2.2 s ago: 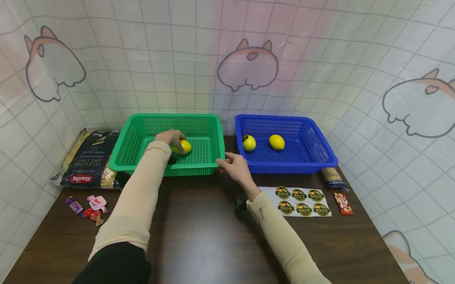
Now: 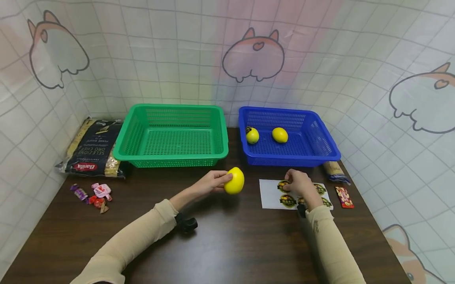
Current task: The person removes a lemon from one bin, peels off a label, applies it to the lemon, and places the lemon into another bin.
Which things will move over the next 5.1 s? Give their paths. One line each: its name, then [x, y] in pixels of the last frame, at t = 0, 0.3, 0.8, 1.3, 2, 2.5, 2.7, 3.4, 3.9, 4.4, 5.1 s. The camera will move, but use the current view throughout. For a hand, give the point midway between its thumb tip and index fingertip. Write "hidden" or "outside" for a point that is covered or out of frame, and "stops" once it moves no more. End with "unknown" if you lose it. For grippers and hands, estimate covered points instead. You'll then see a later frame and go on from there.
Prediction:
yellow lemon: [234, 181] [234, 176] [235, 178] [236, 181] [234, 183] [232, 180] [232, 180] [233, 184] [234, 188] [243, 178] [271, 126]
round black and gold sticker: [284, 186] [284, 186] [263, 179] [239, 178] [235, 182] [232, 180] [233, 180] [233, 183] [237, 188] [244, 176] [271, 123]
left hand: [234, 176] [233, 171] [233, 171] [234, 173] [234, 174] [234, 174] [234, 174] [232, 175] [234, 180] [233, 178] [240, 169]
right hand: [282, 183] [283, 182] [265, 174] [241, 172] [236, 174] [233, 172] [233, 173] [234, 175] [233, 181] [239, 172] [265, 122]

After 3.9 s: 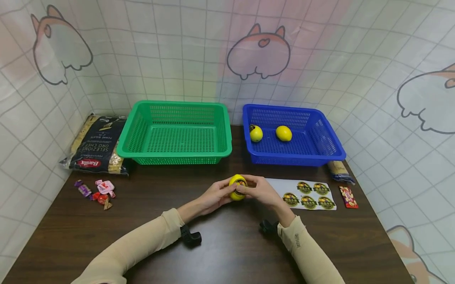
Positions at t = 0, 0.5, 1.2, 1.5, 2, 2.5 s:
yellow lemon: [237, 187] [247, 177] [275, 124] [280, 117] [274, 128] [272, 138]
round black and gold sticker: [240, 187] [248, 175] [276, 122] [280, 114] [274, 124] [271, 136]
left hand: [238, 179] [237, 177] [243, 167] [249, 161] [254, 154] [252, 154]
right hand: [236, 180] [243, 171] [269, 120] [275, 112] [270, 124] [266, 135]

